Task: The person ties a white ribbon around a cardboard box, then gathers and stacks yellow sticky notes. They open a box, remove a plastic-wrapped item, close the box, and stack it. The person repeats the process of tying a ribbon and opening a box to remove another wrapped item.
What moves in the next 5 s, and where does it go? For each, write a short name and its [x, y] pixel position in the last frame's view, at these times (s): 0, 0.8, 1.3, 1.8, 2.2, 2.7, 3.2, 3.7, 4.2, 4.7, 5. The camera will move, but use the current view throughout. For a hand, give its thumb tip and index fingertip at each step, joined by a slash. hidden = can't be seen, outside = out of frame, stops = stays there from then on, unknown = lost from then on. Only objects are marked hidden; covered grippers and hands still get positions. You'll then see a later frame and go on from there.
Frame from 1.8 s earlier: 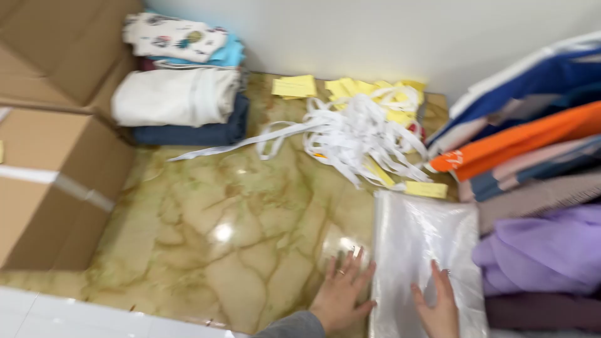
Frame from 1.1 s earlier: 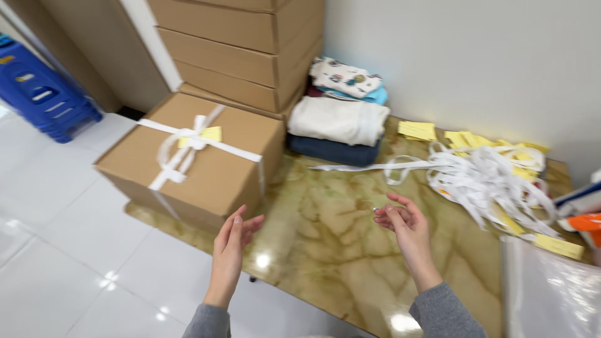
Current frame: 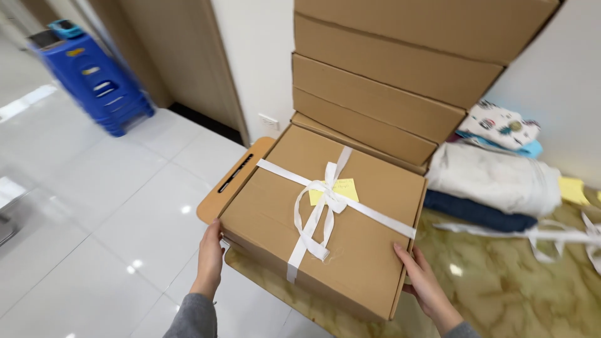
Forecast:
flat cardboard box: [324, 214] [481, 331] [502, 330] [486, 318] stops
long white ribbon: [327, 194] [500, 315] [516, 313] [482, 309] [482, 309] [482, 309] [482, 309] [482, 309] [486, 320] [482, 304] [483, 277]
yellow handwritten note: [337, 192] [514, 317] [535, 311] [523, 313] [527, 314] outside [553, 181] [558, 181] stops
left hand: [216, 223]/[228, 225] [352, 289]/[347, 277] [417, 327]/[399, 304] [468, 320]/[450, 280] [505, 320]/[502, 296] [528, 266]/[524, 253] [577, 220]/[577, 217] [522, 246]/[521, 238] [493, 321]/[486, 305] [467, 281]/[472, 288] [425, 243]/[429, 250]
right hand: [397, 246]/[403, 241] outside outside [587, 330]/[582, 316] [523, 302]/[534, 304] outside [566, 179]/[570, 179] [574, 222]/[569, 218] [538, 322]/[535, 319] [531, 316]/[525, 314] [523, 311]/[519, 310]

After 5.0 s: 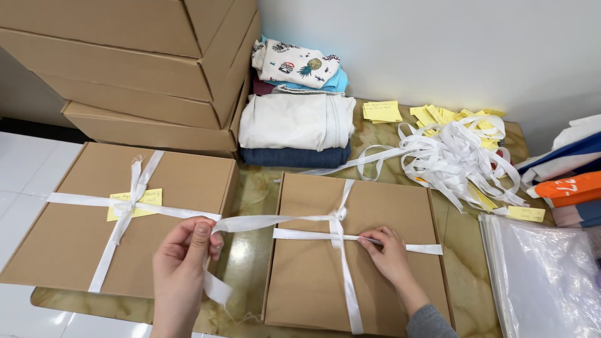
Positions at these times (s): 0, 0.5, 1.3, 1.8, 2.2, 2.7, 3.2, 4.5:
long white ribbon: [331, 221] [320, 230] [333, 230] [389, 243] [372, 243] [420, 188] [361, 202] [394, 201]
left hand: [204, 224]/[216, 229] [322, 261]/[325, 262] [311, 272]/[314, 265] [340, 248]/[337, 228] [371, 241]/[365, 252] [424, 228]/[449, 273] [323, 75]/[342, 98] [418, 98]/[401, 135]
right hand: [360, 239]/[361, 239] [329, 240]/[329, 237] [328, 218]/[322, 202] [461, 192]/[486, 186] [378, 247]/[373, 254] [500, 106]/[502, 123] [415, 262]/[377, 287] [461, 256]/[358, 221]

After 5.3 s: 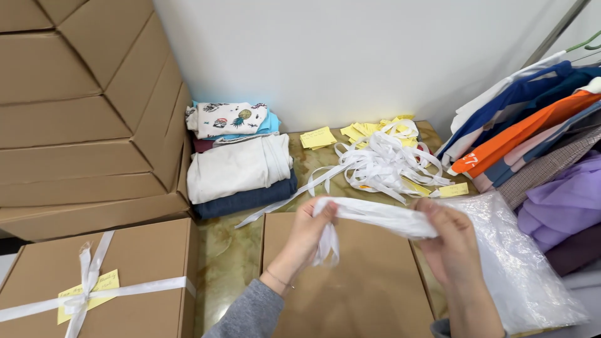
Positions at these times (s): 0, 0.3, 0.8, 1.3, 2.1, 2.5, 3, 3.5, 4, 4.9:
long white ribbon: [376, 216] [372, 224] [396, 150] hidden hidden hidden hidden hidden hidden hidden
bundle of white ribbons: [385, 164] [385, 164] [378, 159] [368, 155] [371, 142] [361, 170] [347, 175] [346, 169] [342, 166] [330, 175]
left hand: [333, 203]/[337, 208] [375, 181]/[369, 198] [350, 184]/[332, 173] [374, 167]/[335, 163] [335, 138]/[333, 134] [368, 177]/[361, 173] [339, 170]/[324, 169] [332, 166]/[325, 167] [333, 165]/[333, 167] [323, 173]/[310, 172]
right hand: [429, 211]/[425, 218] [396, 235]/[393, 212] [399, 160]/[403, 152] [376, 153]/[376, 143] [382, 136]/[352, 157] [360, 165]/[362, 169] [343, 186]/[340, 185] [402, 150]/[378, 126] [420, 115]/[411, 109] [323, 148]/[315, 148]

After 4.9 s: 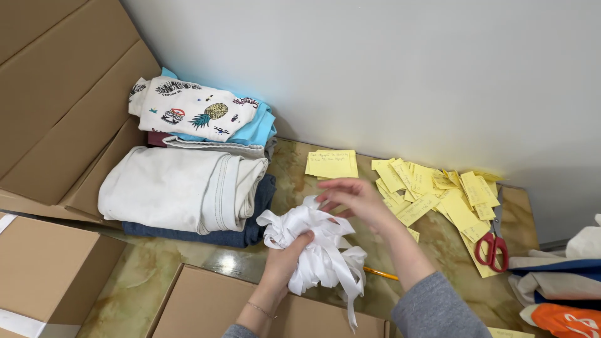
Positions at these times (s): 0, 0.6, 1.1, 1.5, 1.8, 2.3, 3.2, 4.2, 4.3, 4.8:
stack of yellow notes: [332, 165] [324, 166] [364, 180] [393, 196] [396, 197] [392, 207] [332, 232] stops
bundle of white ribbons: [313, 246] [304, 219] [313, 212] [309, 144] [315, 151] [327, 152] [321, 160] stops
red-handled scissors: [493, 241] [493, 241] [493, 241] [493, 241] [493, 241] [493, 241] [493, 241] [493, 237] [492, 237] [523, 260]
pile of yellow paper strips: [439, 195] [439, 195] [439, 195] [439, 195] [439, 195] [439, 195] [439, 195] [437, 197] [440, 197] [473, 220]
left hand: [310, 233]/[300, 216] [298, 210]/[287, 207] [307, 203]/[296, 200] [302, 130]/[294, 150] [317, 136]/[295, 153] [319, 161]/[289, 153] [296, 291]/[302, 277] [420, 253]/[410, 199] [411, 250]/[413, 181] [468, 267]/[463, 209]
right hand: [325, 194]/[316, 188] [321, 174]/[349, 165] [362, 184]/[374, 176] [388, 202]/[397, 196] [390, 203]/[398, 198] [388, 216]/[397, 208] [408, 253]/[405, 246] [494, 242]/[503, 234] [478, 243]/[504, 235] [501, 264]/[526, 261]

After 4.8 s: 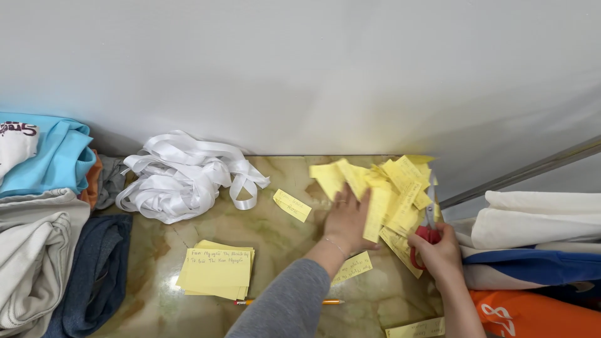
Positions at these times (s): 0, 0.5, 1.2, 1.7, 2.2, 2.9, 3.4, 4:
red-handled scissors: [428, 230] [412, 230] [410, 195] [435, 274] [431, 318] [447, 197] [450, 189] [436, 212]
pile of yellow paper strips: [380, 197] [373, 201] [354, 193] [355, 197] stops
yellow paper strip: [415, 330] [415, 330] [415, 330] [415, 330] outside hidden hidden hidden
left hand: [381, 251]/[369, 188] [341, 298]/[327, 211] [357, 251]/[331, 181] [307, 199]/[295, 183] [301, 187]/[297, 186] [342, 201]/[337, 198] [370, 308]/[415, 268] [392, 256]/[391, 258]
right hand: [411, 238]/[433, 226] [408, 254]/[409, 220] [400, 213]/[407, 189] [432, 286]/[427, 274] outside/[424, 321] [435, 187]/[441, 178] [434, 178]/[446, 186] [415, 184]/[420, 176]

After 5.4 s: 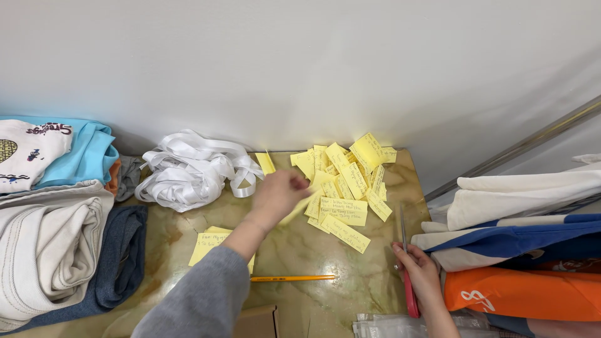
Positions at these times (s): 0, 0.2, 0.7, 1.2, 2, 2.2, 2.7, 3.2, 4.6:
flat cardboard box: [254, 324] [254, 324] [254, 324] [254, 324] [254, 324] [254, 324] [254, 324] [254, 324] outside
red-handled scissors: [408, 268] [404, 265] [404, 264] [405, 262] [405, 259] [405, 260] [394, 249] [386, 270] [386, 270]
left hand: [311, 192]/[307, 189] [316, 167]/[310, 158] [269, 170]/[267, 179] [281, 178]/[274, 186] [319, 162]/[318, 166] [348, 172]/[335, 171] [208, 307]/[216, 298] outside unknown
right hand: [395, 248]/[392, 245] [393, 246]/[391, 244] [394, 244]/[394, 250] [397, 240]/[393, 248] [395, 238]/[397, 253] [398, 236]/[398, 250] [388, 245]/[400, 245] [325, 329]/[326, 309] outside

